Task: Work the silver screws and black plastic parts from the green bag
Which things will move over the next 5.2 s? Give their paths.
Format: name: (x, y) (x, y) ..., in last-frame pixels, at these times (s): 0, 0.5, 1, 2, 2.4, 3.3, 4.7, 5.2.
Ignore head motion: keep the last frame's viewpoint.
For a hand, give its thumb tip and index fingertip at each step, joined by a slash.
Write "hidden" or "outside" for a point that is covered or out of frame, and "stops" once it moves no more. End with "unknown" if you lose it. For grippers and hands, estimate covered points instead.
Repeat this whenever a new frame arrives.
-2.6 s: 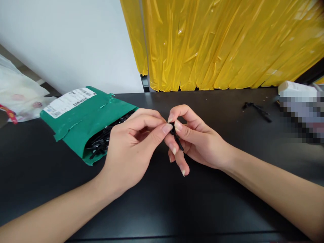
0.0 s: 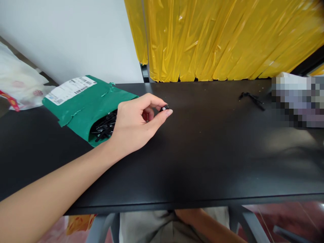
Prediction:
small black plastic part with silver screw: (165, 108) (164, 107) (132, 97) hidden hidden hidden hidden hidden
green plastic mailer bag: (86, 108) (86, 108) (86, 108) (88, 97) (90, 99) hidden (89, 103) (89, 103)
left hand: (168, 112)/(166, 110) (167, 109)/(166, 108) (131, 97)/(134, 98) (121, 112)/(118, 113) (115, 113)/(111, 113) unknown
right hand: (169, 203)/(167, 190) (167, 221)/(162, 207) (185, 130)/(173, 137) (200, 113)/(198, 116) (197, 113)/(191, 117) (196, 113)/(186, 116) (193, 115)/(184, 119) (193, 113)/(183, 117)

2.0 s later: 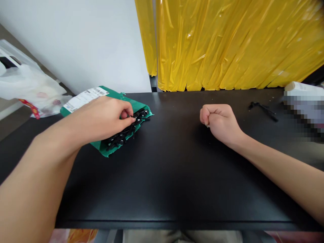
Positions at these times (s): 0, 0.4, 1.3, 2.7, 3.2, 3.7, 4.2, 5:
green plastic mailer bag: (104, 108) (106, 110) hidden (106, 115) (106, 115) (106, 115) (102, 115) (99, 108)
pile of black plastic parts with silver screws: (124, 134) (124, 134) (124, 134) (124, 134) (124, 134) (124, 134) (124, 134) (120, 127)
right hand: (210, 124)/(209, 126) (206, 123)/(200, 127) (206, 123)/(196, 125) (202, 124)/(193, 128) (202, 123)/(192, 127) (169, 136)/(160, 127) (133, 133)/(131, 126) (135, 132)/(131, 125)

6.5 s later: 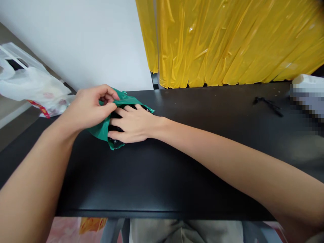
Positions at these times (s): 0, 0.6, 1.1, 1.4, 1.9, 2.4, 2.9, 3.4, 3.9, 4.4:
green plastic mailer bag: (105, 122) (106, 123) (110, 123) (110, 123) (112, 122) (113, 122) (110, 123) (108, 123) (110, 121) (109, 119)
pile of black plastic parts with silver screws: (117, 126) (119, 127) (124, 130) (125, 132) (142, 138) (166, 146) (177, 137) stops
small black plastic part with silver screw: hidden hidden hidden hidden hidden (146, 114) (152, 118) (157, 122) (164, 127) hidden
left hand: (112, 105)/(117, 101) (112, 106)/(118, 102) (122, 96)/(124, 94) (124, 99)/(126, 98) (125, 102)/(126, 99) (123, 103)/(126, 100) (122, 101)/(124, 97) (121, 100)/(123, 98) (121, 98)/(121, 93) (135, 117)/(134, 97)
right hand: (107, 133)/(112, 129) (111, 136)/(115, 133) (115, 141)/(118, 137) (116, 142)/(118, 138) (127, 153)/(125, 144) (157, 160)/(151, 148) (138, 127)/(138, 127) (142, 127)/(145, 130) (172, 131)/(161, 130) (245, 92)/(255, 95)

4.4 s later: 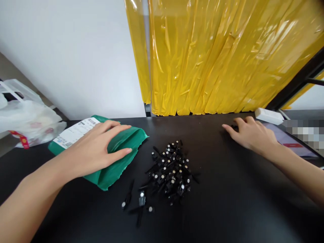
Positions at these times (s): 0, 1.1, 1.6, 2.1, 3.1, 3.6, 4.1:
small bunch of black plastic pieces: (235, 127) hidden (258, 128) hidden hidden hidden hidden
left hand: (129, 148)/(130, 128) (126, 137)/(124, 125) (125, 136)/(124, 125) (125, 140)/(111, 143) (110, 139)/(98, 144) (105, 133)/(96, 141) (103, 130)/(99, 137)

